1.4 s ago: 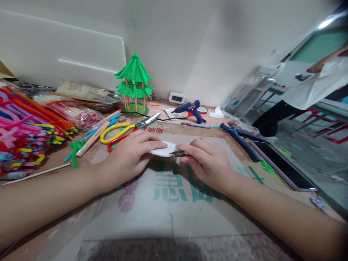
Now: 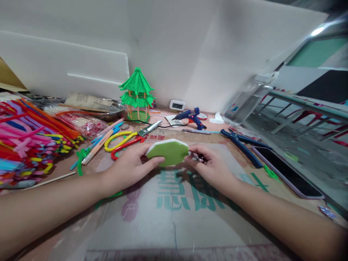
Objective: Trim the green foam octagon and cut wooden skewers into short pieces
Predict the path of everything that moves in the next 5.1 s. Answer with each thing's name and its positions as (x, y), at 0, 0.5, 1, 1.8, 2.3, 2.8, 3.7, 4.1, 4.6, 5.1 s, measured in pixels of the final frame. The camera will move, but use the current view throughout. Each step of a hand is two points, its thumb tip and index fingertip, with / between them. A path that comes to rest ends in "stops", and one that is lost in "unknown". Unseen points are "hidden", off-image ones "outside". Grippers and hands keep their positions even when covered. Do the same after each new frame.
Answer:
green and white foam octagon: (168, 152) (167, 157) (173, 155) (169, 168) (192, 134) (173, 147) (166, 154) stops
small metal thread snips: (197, 157) (196, 158) (203, 159) (198, 162) (216, 133) (205, 152) (189, 155) (187, 156) stops
left hand: (164, 158)/(164, 155) (163, 155)/(166, 144) (161, 157)/(164, 155) (167, 159)/(164, 151) (168, 214)/(169, 239) (168, 160)/(168, 143) (159, 155)/(167, 152) (158, 154)/(166, 152) (152, 154)/(165, 152) (154, 153)/(166, 151)
right hand: (184, 156)/(184, 155) (182, 156)/(185, 164) (190, 155)/(186, 155) (181, 160)/(187, 170) (202, 131)/(208, 142) (190, 147)/(191, 155) (192, 158)/(183, 151) (191, 160)/(182, 151) stops

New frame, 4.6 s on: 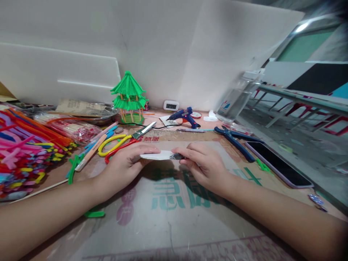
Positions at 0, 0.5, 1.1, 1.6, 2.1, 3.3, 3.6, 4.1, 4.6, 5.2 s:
green and white foam octagon: (159, 155) (159, 155) (160, 154) (154, 147) (163, 151) (162, 152) (175, 136) (173, 139) (170, 140) (172, 137)
small metal thread snips: (178, 157) (178, 156) (185, 149) (183, 152) (168, 167) (191, 156) (203, 139) (200, 140) (199, 141) (195, 147)
left hand: (145, 156)/(158, 153) (147, 155)/(159, 152) (149, 156)/(159, 152) (150, 149)/(150, 134) (159, 167)/(158, 166) (152, 158)/(154, 166) (151, 150)/(147, 152) (149, 146)/(139, 165) (141, 147)/(151, 152) (149, 147)/(150, 143)
right hand: (182, 160)/(173, 152) (182, 160)/(173, 153) (185, 153)/(179, 146) (181, 159)/(178, 149) (171, 171)/(166, 160) (176, 154)/(177, 157) (188, 137)/(191, 145) (186, 137)/(189, 146) (184, 139)/(186, 148) (183, 143)/(186, 152)

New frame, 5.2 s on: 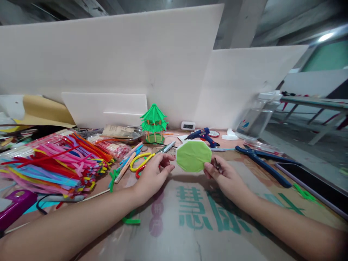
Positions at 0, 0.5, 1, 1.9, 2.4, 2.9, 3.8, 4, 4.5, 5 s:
green and white foam octagon: (194, 157) (192, 157) (188, 162) (186, 169) (186, 169) stops
small metal thread snips: (217, 167) (216, 166) (214, 173) (211, 172) (202, 176) (200, 177) stops
right hand: (205, 162)/(208, 172) (204, 163)/(207, 171) (202, 168)/(202, 171) (213, 180)/(201, 160) (209, 178)/(199, 169) (208, 179)/(198, 171) (207, 181)/(197, 172) stops

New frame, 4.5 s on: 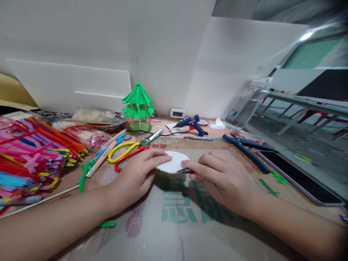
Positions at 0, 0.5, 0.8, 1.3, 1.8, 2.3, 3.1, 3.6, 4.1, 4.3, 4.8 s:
green and white foam octagon: (172, 162) (172, 162) (174, 163) (175, 159) (172, 162) (173, 162) (179, 154) (179, 153) (177, 156) (176, 156) (172, 157)
small metal thread snips: (186, 170) (185, 170) (184, 172) (213, 156) (201, 163) (201, 160) (208, 152) (207, 151) (206, 151) (204, 151) (200, 157)
left hand: (153, 168)/(172, 160) (153, 168)/(172, 159) (155, 168)/(173, 160) (156, 165)/(171, 158) (163, 162)/(161, 137) (165, 161)/(164, 156) (158, 149)/(158, 150) (158, 152)/(160, 161) (154, 148)/(157, 155) (157, 152)/(161, 145) (164, 158)/(164, 155)
right hand: (194, 172)/(183, 164) (192, 173)/(182, 163) (191, 174)/(181, 165) (194, 163)/(193, 150) (189, 160)/(187, 168) (189, 159)/(185, 162) (193, 151)/(197, 162) (194, 150)/(198, 160) (194, 151)/(196, 160) (192, 151)/(195, 161) (188, 158)/(191, 166)

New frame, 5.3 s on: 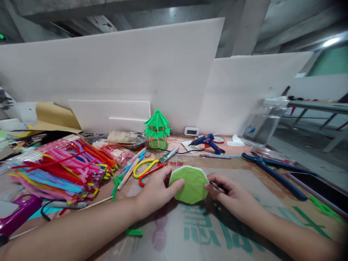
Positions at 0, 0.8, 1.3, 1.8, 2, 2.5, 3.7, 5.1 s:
green and white foam octagon: (189, 185) (187, 200) (188, 183) (187, 184) (187, 184) (187, 186) (187, 188) (189, 185)
small metal thread snips: (216, 187) (214, 196) (224, 184) (205, 188) (204, 189) (203, 191) (198, 189) (218, 186)
left hand: (184, 181)/(180, 182) (183, 180)/(181, 188) (178, 187)/(189, 182) (175, 187)/(191, 182) (175, 187)/(191, 182) (175, 188)/(192, 184) (177, 189)/(194, 184) (185, 184)/(185, 174)
right hand: (203, 185)/(205, 192) (200, 193)/(206, 205) (214, 189)/(205, 177) (212, 190)/(201, 179) (210, 190)/(199, 181) (210, 192)/(198, 183) (207, 195)/(193, 182) (205, 184)/(206, 189)

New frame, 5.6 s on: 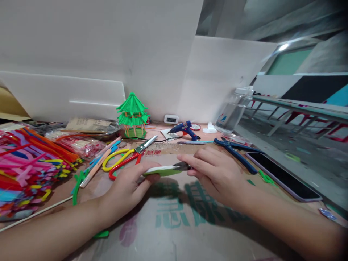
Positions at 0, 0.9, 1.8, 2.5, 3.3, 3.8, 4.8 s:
small metal thread snips: (182, 167) (180, 167) (182, 164) (182, 166) (183, 162) (179, 169) (189, 173)
right hand: (191, 166)/(179, 157) (187, 168)/(178, 161) (190, 168)/(179, 158) (189, 169)/(178, 159) (190, 168)/(180, 158) (188, 172)/(178, 163) (186, 177)/(179, 169)

